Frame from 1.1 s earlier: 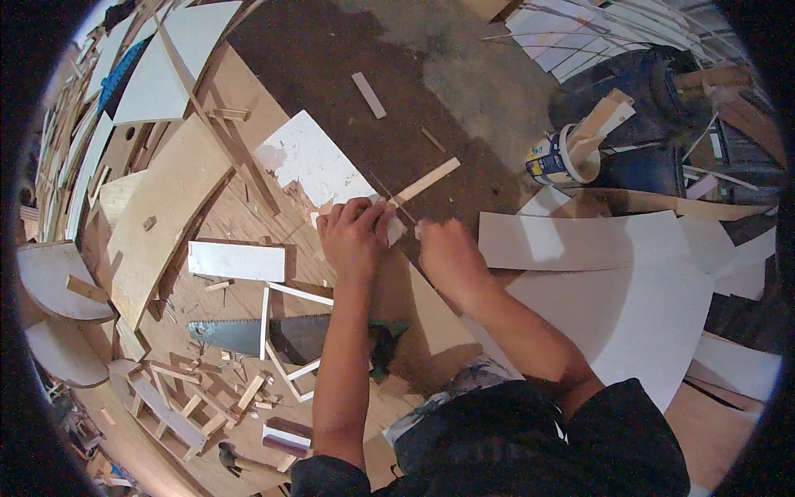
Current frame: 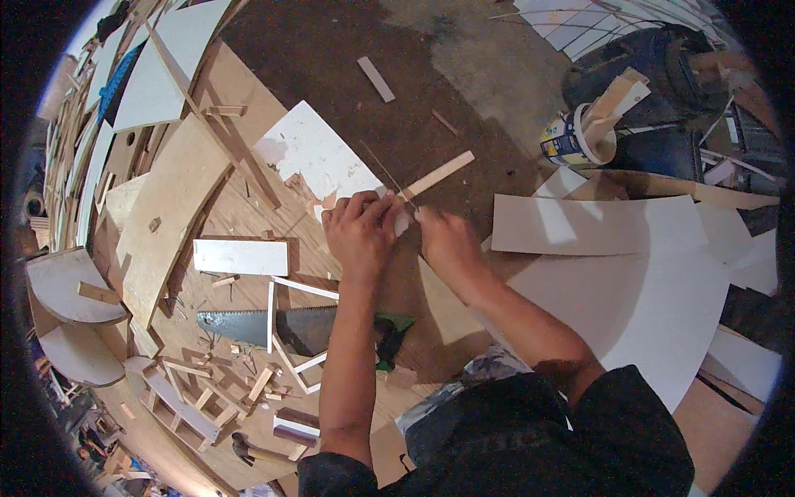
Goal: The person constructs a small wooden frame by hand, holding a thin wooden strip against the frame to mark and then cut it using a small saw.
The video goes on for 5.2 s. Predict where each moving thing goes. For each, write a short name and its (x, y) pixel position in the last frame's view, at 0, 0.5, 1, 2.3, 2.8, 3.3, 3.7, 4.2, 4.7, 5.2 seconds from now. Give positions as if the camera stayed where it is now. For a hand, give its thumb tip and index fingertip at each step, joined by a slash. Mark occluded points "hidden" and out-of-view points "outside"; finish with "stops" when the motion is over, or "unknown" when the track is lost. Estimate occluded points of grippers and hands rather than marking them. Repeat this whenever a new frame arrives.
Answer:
thin hacksaw blade: (390, 178) (396, 186) (401, 191) (400, 187) (399, 188) (399, 185) (401, 190) (397, 180) (401, 185) (402, 186)
right hand: (425, 224)/(422, 222) (431, 233)/(427, 229) (432, 235)/(427, 232) (432, 228)/(427, 223) (425, 222)/(422, 222) (428, 216)/(428, 216) (432, 216)/(434, 216) (420, 201)/(424, 199) (423, 207)/(426, 204) (428, 206)/(434, 202)

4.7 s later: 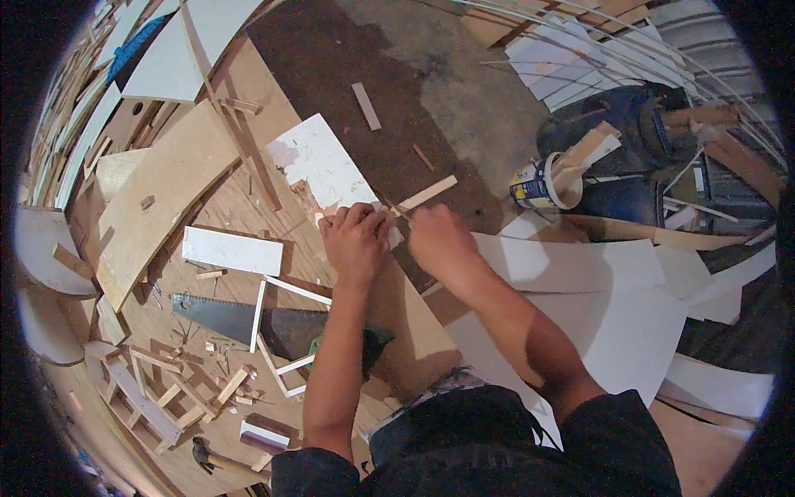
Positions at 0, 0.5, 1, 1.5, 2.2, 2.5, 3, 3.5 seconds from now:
thin hacksaw blade: (394, 206) (393, 207) (394, 202) (399, 213) (384, 191) (382, 195) (388, 206) (389, 217)
right hand: (412, 228)/(414, 226) (415, 228)/(419, 225) (411, 220)/(412, 216) (421, 237)/(423, 233) (414, 243)/(412, 243) (411, 241)/(408, 240) (414, 246)/(411, 243) (415, 256)/(409, 255)

